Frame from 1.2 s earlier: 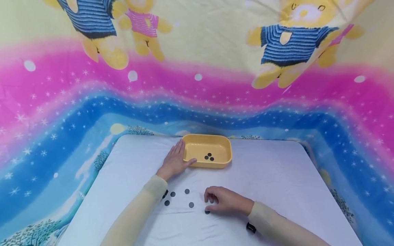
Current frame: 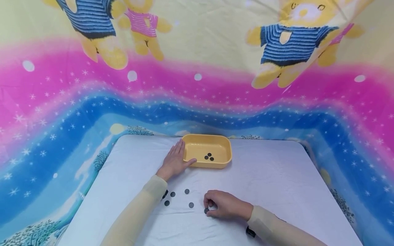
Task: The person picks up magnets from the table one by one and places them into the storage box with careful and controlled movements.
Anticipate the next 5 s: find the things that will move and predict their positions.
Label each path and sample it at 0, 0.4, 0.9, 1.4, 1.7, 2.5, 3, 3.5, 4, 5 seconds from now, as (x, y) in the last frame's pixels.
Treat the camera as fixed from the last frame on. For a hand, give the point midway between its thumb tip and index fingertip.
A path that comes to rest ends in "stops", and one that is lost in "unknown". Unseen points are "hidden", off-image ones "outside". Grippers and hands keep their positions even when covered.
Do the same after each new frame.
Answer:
small round black magnet: (206, 210) (206, 212) (205, 212) (205, 201) (208, 188) (215, 165) (216, 158) (215, 155) stops
right hand: (209, 213) (209, 214) (207, 214) (208, 201) (210, 190) (217, 167) (218, 160) (218, 156) stops

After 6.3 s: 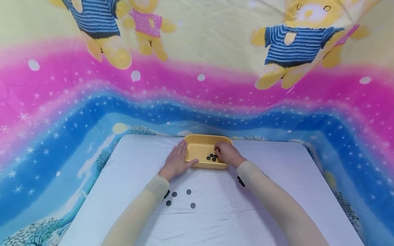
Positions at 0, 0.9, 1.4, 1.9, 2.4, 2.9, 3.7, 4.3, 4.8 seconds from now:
right hand: (217, 153) (225, 148) (226, 150) stops

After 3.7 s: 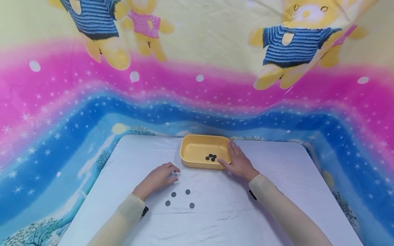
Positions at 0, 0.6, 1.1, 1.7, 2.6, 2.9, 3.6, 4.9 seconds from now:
small round black magnet: (174, 194) (174, 194) (174, 194) (175, 195) (175, 193) (177, 187) (185, 166) (200, 152)
left hand: (180, 177) (176, 192) (176, 195) (177, 197) (176, 194) (178, 188) (187, 166) (203, 153)

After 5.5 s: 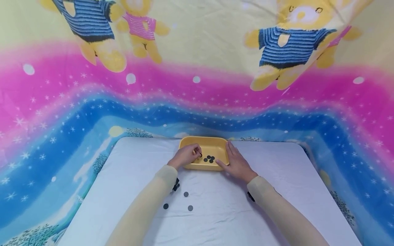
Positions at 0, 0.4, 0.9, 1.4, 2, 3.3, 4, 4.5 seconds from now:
left hand: (202, 155) (202, 157) (201, 158) (201, 159) (201, 155) (183, 167) (175, 189) (171, 201)

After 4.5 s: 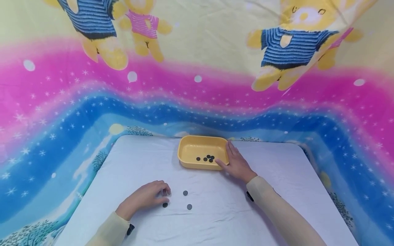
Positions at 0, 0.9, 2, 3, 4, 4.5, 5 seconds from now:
small round black magnet: (165, 204) (165, 205) (171, 195) (179, 162) (193, 152) (198, 150) (198, 152)
left hand: (171, 199) (167, 207) (172, 196) (181, 163) (196, 152) (201, 151) (201, 152)

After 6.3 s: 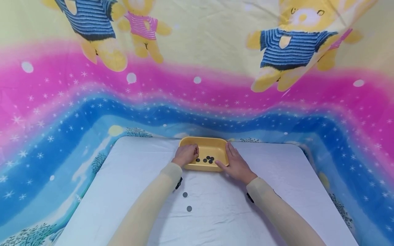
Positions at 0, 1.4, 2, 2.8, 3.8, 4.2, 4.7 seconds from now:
left hand: (199, 155) (195, 156) (189, 167) (188, 185) (188, 194) stops

